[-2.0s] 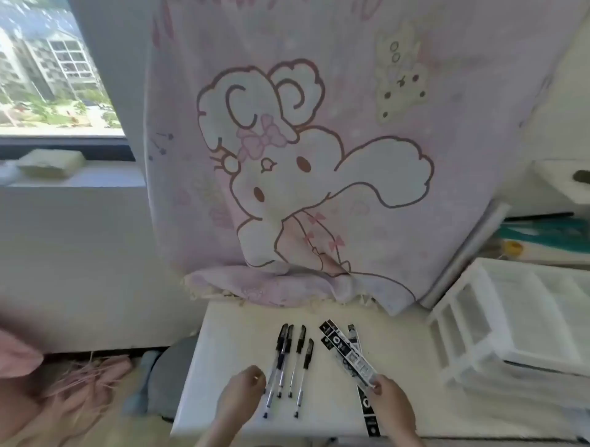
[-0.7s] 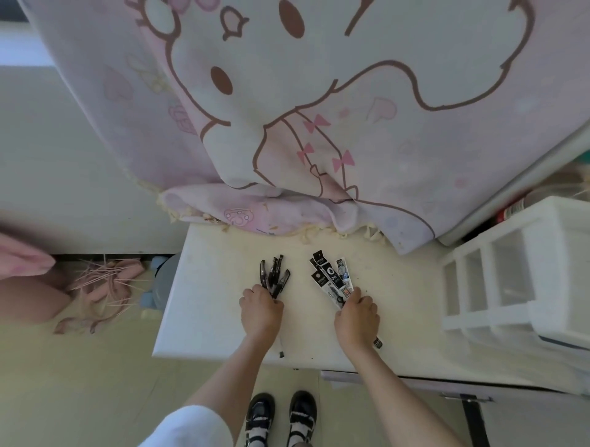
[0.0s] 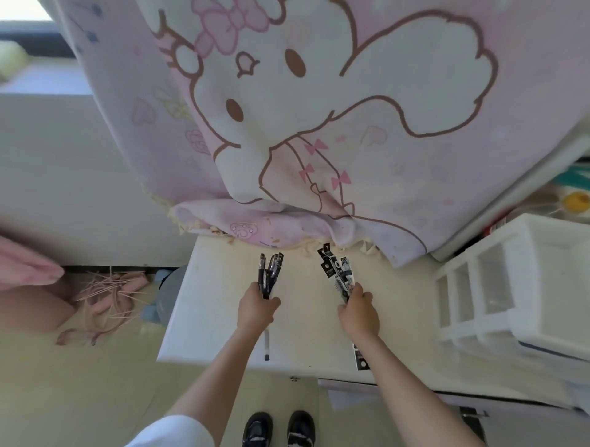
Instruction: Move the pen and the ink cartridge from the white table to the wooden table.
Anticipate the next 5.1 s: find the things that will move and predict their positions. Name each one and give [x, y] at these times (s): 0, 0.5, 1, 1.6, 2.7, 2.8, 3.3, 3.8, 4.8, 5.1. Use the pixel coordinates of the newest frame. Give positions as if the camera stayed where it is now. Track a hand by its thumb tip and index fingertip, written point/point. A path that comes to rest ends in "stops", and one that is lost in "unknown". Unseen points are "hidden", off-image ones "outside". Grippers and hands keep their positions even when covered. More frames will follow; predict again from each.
bunch of black gel pens: [267, 288] [283, 291] [295, 274] [378, 444] hidden hidden hidden hidden hidden hidden
bunch of black-and-white refill packets: [343, 284] [372, 295] [380, 321] outside hidden hidden hidden hidden hidden hidden
left hand: [273, 299]/[268, 297] [292, 304]/[288, 302] [298, 286]/[297, 287] outside unknown
right hand: [345, 303]/[356, 287] [365, 317]/[365, 301] [368, 341]/[382, 316] outside unknown

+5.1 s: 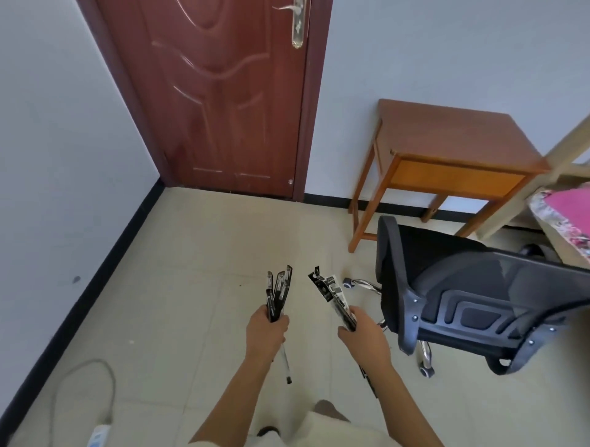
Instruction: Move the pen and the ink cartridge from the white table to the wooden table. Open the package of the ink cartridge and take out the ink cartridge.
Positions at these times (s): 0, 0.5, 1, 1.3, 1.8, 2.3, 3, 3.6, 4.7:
bunch of black gel pens: [275, 308] [299, 182] [306, 123] [344, 124] [395, 116] [415, 100] [427, 101] [426, 107] [441, 114]
bunch of black-and-white refill packets: [342, 308] [347, 187] [345, 152] [375, 153] [421, 151] [437, 139] [451, 138] [455, 127] [470, 129]
left hand: [284, 315]/[283, 317] [303, 193]/[303, 193] [309, 138]/[309, 136] [345, 139]/[344, 137] [393, 132]/[392, 129] [418, 113]/[416, 115] [428, 116]/[426, 115] [425, 116]/[424, 118] [438, 120]/[432, 123]
right hand: [342, 327]/[344, 314] [346, 200]/[348, 196] [342, 161]/[345, 160] [370, 161]/[373, 159] [415, 156]/[419, 156] [429, 144]/[435, 145] [443, 141]/[450, 143] [455, 131]/[459, 130] [469, 140]/[474, 130]

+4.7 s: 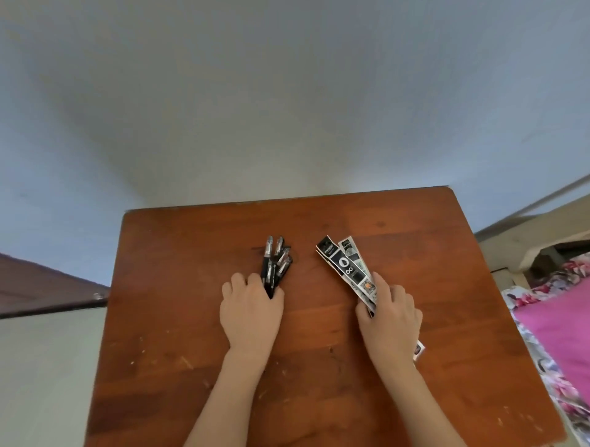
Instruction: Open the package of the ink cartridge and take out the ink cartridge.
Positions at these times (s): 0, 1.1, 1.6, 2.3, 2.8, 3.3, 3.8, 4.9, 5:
bunch of black gel pens: [272, 275] [263, 370] [266, 353] [268, 360] outside stops
bunch of black-and-white refill packets: [360, 280] [344, 374] [334, 339] [338, 369] outside stops
clear pen with black grip: hidden hidden hidden [274, 306] [297, 339] [303, 340] [266, 323] [270, 320] [275, 322]
clear pen cap with black clip: hidden hidden hidden [294, 339] [352, 408] [350, 411] [378, 377] [325, 415] [325, 415]
small metal pen nose cone: hidden hidden hidden hidden hidden hidden [299, 311] [310, 314] [316, 318]
left hand: [272, 282]/[258, 289] [263, 310]/[247, 280] [265, 300]/[247, 279] [271, 306]/[259, 295] [304, 335]/[307, 318] [309, 345]/[310, 326] [277, 334]/[275, 306] [283, 320]/[290, 304] [286, 322]/[295, 308]
right hand: [359, 314]/[370, 283] [347, 318]/[351, 303] [328, 298]/[336, 267] [330, 304]/[330, 275] [330, 334]/[326, 350] [329, 340]/[330, 348] [359, 312]/[363, 319] [318, 328]/[322, 331] [328, 325]/[333, 344]

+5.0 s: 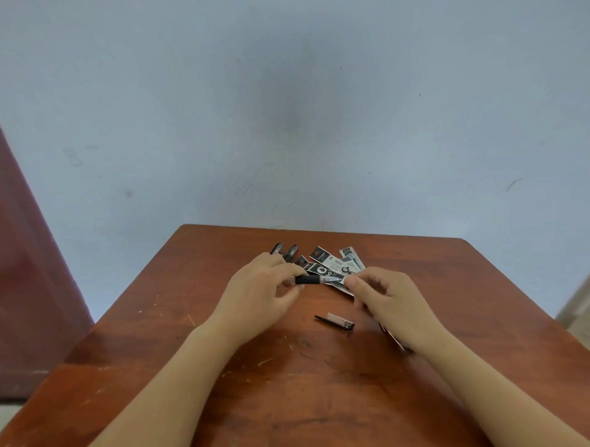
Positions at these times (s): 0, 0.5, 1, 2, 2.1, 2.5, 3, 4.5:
clear pen with black grip: [290, 280] [307, 290] [308, 287] [298, 280] [292, 276] [282, 270] [283, 272] [300, 316]
small metal pen nose cone: [332, 280] [343, 294] [350, 290] [347, 282] [358, 278] [342, 325] [337, 338] [337, 338]
left hand: [301, 279]/[311, 268] [318, 294]/[325, 287] [318, 292]/[323, 287] [307, 284]/[313, 275] [300, 281]/[306, 268] [291, 275]/[296, 261] [293, 275]/[300, 262] [307, 312]/[330, 318]
right hand: [342, 272]/[349, 296] [335, 282]/[336, 303] [331, 296]/[336, 283] [346, 281]/[347, 283] [352, 278]/[354, 276] [335, 320]/[321, 317] [330, 326]/[310, 321] [494, 281]/[486, 282]

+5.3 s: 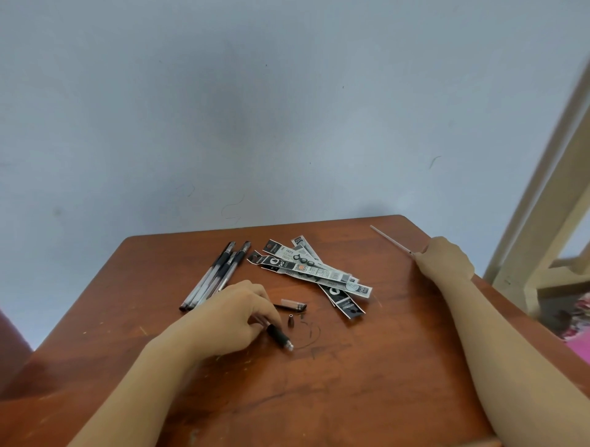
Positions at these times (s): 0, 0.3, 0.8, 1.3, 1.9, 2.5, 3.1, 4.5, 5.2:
empty clear ink cartridge: [394, 241] [393, 241] [375, 237] stops
black-and-white refill packet: [311, 274] [311, 274] [311, 274] [305, 267] [260, 258] [244, 256] [250, 260] [251, 265] [237, 254]
left hand: [269, 315]/[294, 320] [269, 314]/[297, 314] [270, 293]/[287, 289] [257, 269]/[269, 261] [248, 259]/[250, 257] [229, 266]/[236, 251] [238, 271]/[247, 258] [241, 262]/[254, 251] [223, 253]/[234, 247]
right hand: [419, 253]/[425, 257] [419, 256]/[423, 259] [350, 244]/[352, 250] [331, 265]/[331, 270] [300, 252]/[291, 251] [316, 243]/[309, 237] [308, 253]/[305, 251] [314, 255]/[300, 254] [361, 221]/[354, 219]

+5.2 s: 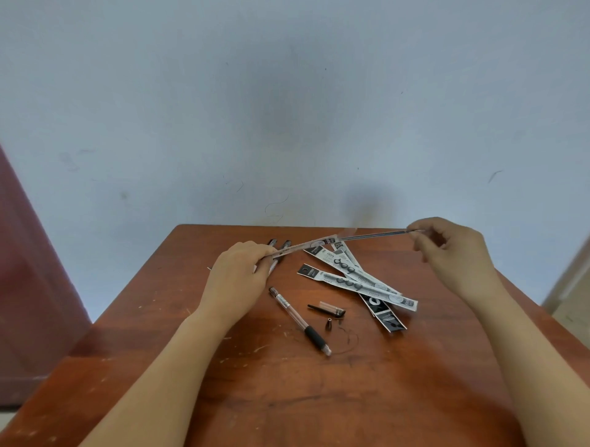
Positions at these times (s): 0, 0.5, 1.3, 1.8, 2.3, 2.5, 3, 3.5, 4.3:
black-and-white refill packet: [282, 252] [291, 262] [393, 252] [367, 238] stops
black ink cartridge: [378, 234] [345, 212] [393, 248] [320, 258] [314, 263] [314, 264] [287, 247] [287, 250] [283, 244]
left hand: [268, 249]/[279, 245] [283, 255]/[294, 251] [272, 255]/[274, 235] [301, 264]/[304, 251] [298, 266]/[304, 267] [297, 267]/[302, 270] [268, 252]/[275, 244] [269, 251]/[276, 241] [267, 246]/[273, 236]
right hand: [411, 232]/[403, 230] [371, 229]/[362, 240] [420, 250]/[415, 256] [346, 257]/[344, 264] [348, 258]/[349, 262] [351, 257]/[351, 265] [475, 253]/[468, 256] [490, 287]/[477, 281] [340, 275]/[337, 280]

